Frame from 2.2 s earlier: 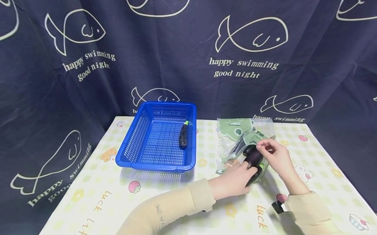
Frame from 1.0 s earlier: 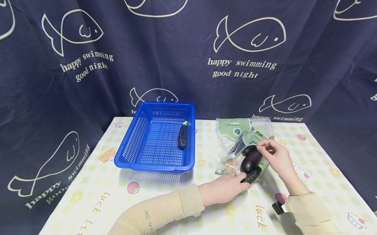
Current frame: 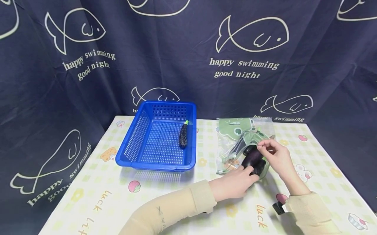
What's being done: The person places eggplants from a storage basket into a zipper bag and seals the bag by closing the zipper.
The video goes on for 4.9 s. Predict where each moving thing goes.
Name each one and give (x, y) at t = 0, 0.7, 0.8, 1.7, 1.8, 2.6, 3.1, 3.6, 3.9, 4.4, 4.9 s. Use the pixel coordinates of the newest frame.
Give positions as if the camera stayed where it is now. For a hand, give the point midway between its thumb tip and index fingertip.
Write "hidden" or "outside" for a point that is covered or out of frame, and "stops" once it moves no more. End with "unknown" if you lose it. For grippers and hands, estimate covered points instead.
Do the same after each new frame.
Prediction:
slender dark eggplant: (257, 169) (260, 167) (259, 167) (261, 164) (261, 164) (262, 163) (262, 162) (261, 163) (261, 163) (261, 162) (262, 160)
left hand: (256, 185) (257, 185) (258, 185) (262, 181) (262, 181) (265, 177) (264, 176) (262, 179) (261, 180) (261, 178) (264, 172)

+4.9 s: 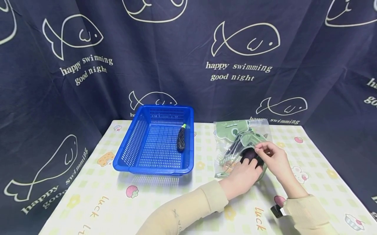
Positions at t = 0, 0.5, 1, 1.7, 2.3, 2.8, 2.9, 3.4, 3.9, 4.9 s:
left hand: (262, 173) (264, 168) (262, 169) (254, 181) (235, 167) (224, 155) (221, 151) (203, 136) (190, 130) (186, 131)

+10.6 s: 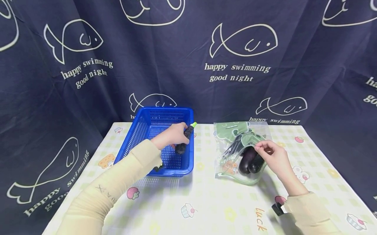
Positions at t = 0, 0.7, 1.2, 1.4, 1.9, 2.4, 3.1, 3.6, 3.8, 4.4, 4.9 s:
slender wrinkled eggplant with bright green stem: (185, 139) (193, 145) (198, 151) (200, 153) (203, 157) (208, 161) (219, 171) (223, 176) (224, 176) (232, 180) (238, 181)
left hand: (191, 135) (200, 141) (205, 147) (207, 149) (211, 153) (216, 157) (227, 167) (232, 173) (233, 173) (241, 177) (245, 178)

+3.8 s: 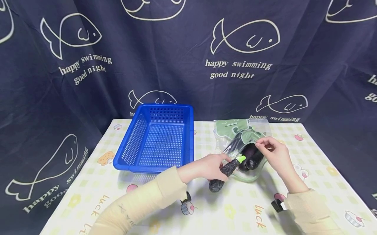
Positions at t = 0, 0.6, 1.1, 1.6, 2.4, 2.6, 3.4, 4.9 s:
slender wrinkled eggplant with bright green stem: (224, 174) (233, 178) (238, 179) (242, 179) (249, 177) (250, 175) (252, 172) (253, 168)
slender dark eggplant: (254, 160) (254, 160) (254, 160) (254, 160) (254, 160) (254, 160) hidden (250, 151)
plump glossy purple eggplant: (247, 155) (247, 155) (247, 155) (247, 155) (247, 155) (247, 155) (245, 152) (239, 155)
left hand: (233, 172) (241, 175) (246, 176) (250, 177) (257, 173) (258, 173) (261, 169) (262, 167)

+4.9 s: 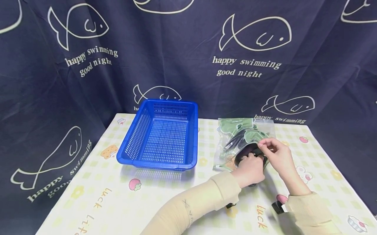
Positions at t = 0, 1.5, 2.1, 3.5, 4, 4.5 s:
slender wrinkled eggplant with bright green stem: (257, 169) (253, 170) (252, 170) (258, 160) (260, 158) (260, 157)
left hand: (266, 168) (254, 182) (255, 180) (264, 165) (265, 163) (267, 160)

